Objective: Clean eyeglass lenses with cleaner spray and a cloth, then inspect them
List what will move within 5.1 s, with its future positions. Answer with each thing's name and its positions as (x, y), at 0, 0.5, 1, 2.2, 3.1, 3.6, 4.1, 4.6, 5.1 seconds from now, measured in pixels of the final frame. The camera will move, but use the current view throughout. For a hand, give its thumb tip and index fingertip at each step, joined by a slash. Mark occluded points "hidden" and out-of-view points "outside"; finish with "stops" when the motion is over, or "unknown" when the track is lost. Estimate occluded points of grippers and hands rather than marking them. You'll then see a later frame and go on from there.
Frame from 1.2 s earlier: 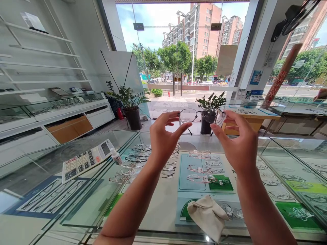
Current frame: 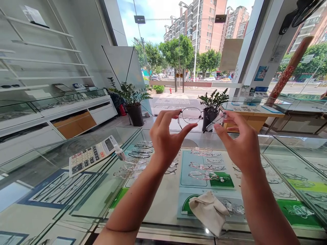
left hand: (197, 124)/(183, 112) (195, 122)/(184, 110) (195, 121)/(184, 110) (195, 120)/(182, 109) (197, 121)/(181, 110) (197, 121)/(182, 110) (191, 119)/(178, 105) (193, 120)/(176, 106) (196, 123)/(180, 108)
right hand: (216, 125)/(222, 112) (217, 125)/(226, 109) (215, 124)/(225, 109) (212, 124)/(223, 110) (213, 125)/(220, 110) (213, 124)/(220, 111) (227, 119)/(225, 111) (225, 117)/(222, 112) (223, 117)/(223, 112)

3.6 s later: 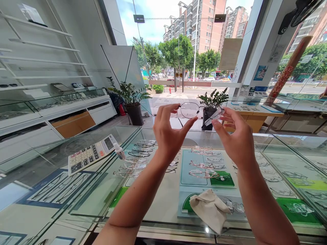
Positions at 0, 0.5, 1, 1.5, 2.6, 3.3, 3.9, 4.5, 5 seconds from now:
black thin-rimmed eyeglasses: (202, 111) (201, 108) (201, 110) (203, 110) (204, 111) (204, 111) (208, 124) (208, 126) (209, 122)
left hand: (197, 118)/(182, 106) (191, 117)/(178, 102) (193, 117)/(176, 102) (196, 120)/(180, 105) (198, 121)/(184, 105) (197, 120)/(184, 102) (204, 129)/(202, 111) (205, 132)/(201, 111) (202, 126)/(196, 108)
right hand: (213, 121)/(220, 108) (227, 115)/(225, 108) (225, 114)/(222, 109) (223, 114)/(223, 109) (232, 110)/(224, 108) (235, 110)/(229, 108) (214, 125)/(212, 126) (212, 127)/(209, 128) (213, 124)/(211, 123)

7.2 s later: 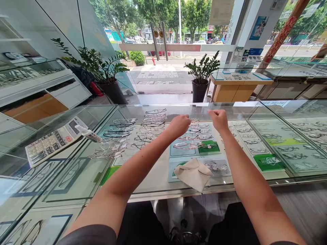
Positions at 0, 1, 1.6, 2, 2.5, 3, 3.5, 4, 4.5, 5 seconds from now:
rose-gold wire eyeglasses: (200, 118) (199, 112) (175, 121) (178, 123) (177, 123) (177, 119) (177, 122) (178, 120) (161, 113) (176, 120)
left hand: (188, 126)/(188, 127) (188, 116)/(186, 118) (175, 123)/(174, 126) (178, 126)/(175, 129) (177, 126)/(174, 128) (175, 124)/(173, 126) (176, 125)/(175, 127) (175, 125)/(174, 126) (163, 116)/(163, 119) (176, 125)/(173, 127)
right hand: (208, 111)/(217, 119) (210, 109)/(213, 118) (184, 123)/(188, 131) (184, 122)/(187, 131) (179, 128)/(180, 129) (195, 119)/(195, 121) (183, 126)/(178, 124) (183, 127)/(181, 125) (183, 130)/(187, 131) (173, 132)/(172, 125)

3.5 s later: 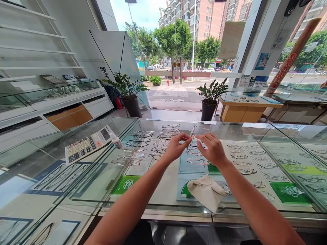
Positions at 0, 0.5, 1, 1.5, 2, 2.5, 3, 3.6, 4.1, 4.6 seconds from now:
rose-gold wire eyeglasses: (193, 136) (193, 135) (180, 127) (193, 135) (196, 135) (213, 124) (212, 127) (210, 128) (208, 128) (201, 135)
small white spray bottle: (117, 142) (117, 142) (117, 142) (117, 142) (117, 142) (117, 142) (113, 139) (108, 137) (174, 129) (182, 139)
left hand: (192, 139)/(190, 141) (192, 139)/(189, 140) (183, 130)/(181, 133) (194, 139)/(190, 141) (194, 139)/(196, 140) (184, 135)/(184, 138) (120, 131)/(100, 125) (117, 138)/(112, 133) (180, 127)/(180, 126) (181, 131)/(188, 134)
right hand: (199, 141)/(195, 138) (198, 142)/(196, 140) (197, 144)/(201, 145) (190, 146)/(189, 139) (194, 141)/(193, 140) (208, 131)/(206, 130) (207, 133)/(206, 132) (207, 133)/(205, 132) (206, 133)/(204, 133) (201, 136)/(197, 138)

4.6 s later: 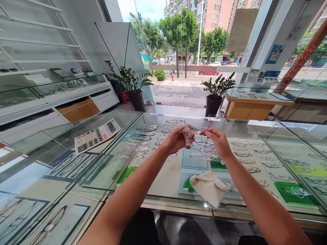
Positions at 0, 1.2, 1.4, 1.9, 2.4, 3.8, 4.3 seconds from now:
rose-gold wire eyeglasses: (205, 131) (205, 131) (206, 130) (207, 130) (209, 132) (216, 128) (215, 128)
small white spray bottle: (186, 135) (190, 135) (192, 136) (171, 120) (124, 121) (125, 131) (125, 131)
left hand: (186, 126)/(192, 129) (195, 131)/(193, 139) (198, 135)/(194, 141) (173, 118)/(175, 123) (131, 121)/(129, 119) (207, 177)/(204, 172) (202, 184)/(205, 180)
right hand: (206, 132)/(202, 134) (206, 131)/(201, 134) (207, 131)/(202, 134) (208, 131)/(203, 133) (211, 131)/(206, 131) (218, 126)/(213, 126) (217, 125)/(212, 126)

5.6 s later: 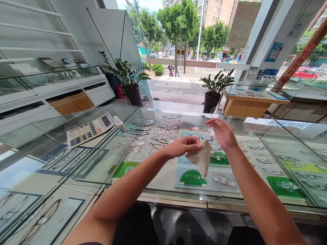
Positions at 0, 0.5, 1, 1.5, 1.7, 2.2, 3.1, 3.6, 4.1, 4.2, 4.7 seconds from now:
rose-gold wire eyeglasses: (214, 122) (208, 124) (200, 129) (195, 130) (194, 129) (194, 130) stops
beige cleaning cloth: (201, 157) (185, 128) (191, 126) (189, 130) (190, 128) (192, 130) (196, 131) (195, 129) stops
left hand: (205, 146)/(197, 150) (182, 123)/(177, 124) (193, 128)/(186, 130) (189, 126)/(188, 129) (192, 126)/(185, 127) (194, 129)/(193, 133) (194, 129)/(191, 134) (192, 133)/(192, 130) (194, 131)/(193, 131) (195, 132)/(193, 130) (197, 133)/(193, 131)
right hand: (215, 121)/(211, 121) (210, 124)/(204, 125) (202, 128)/(195, 131) (198, 131)/(193, 135) (197, 133)/(192, 137) (196, 134)/(192, 139) (193, 138)/(189, 141) (195, 135)/(192, 143) stops

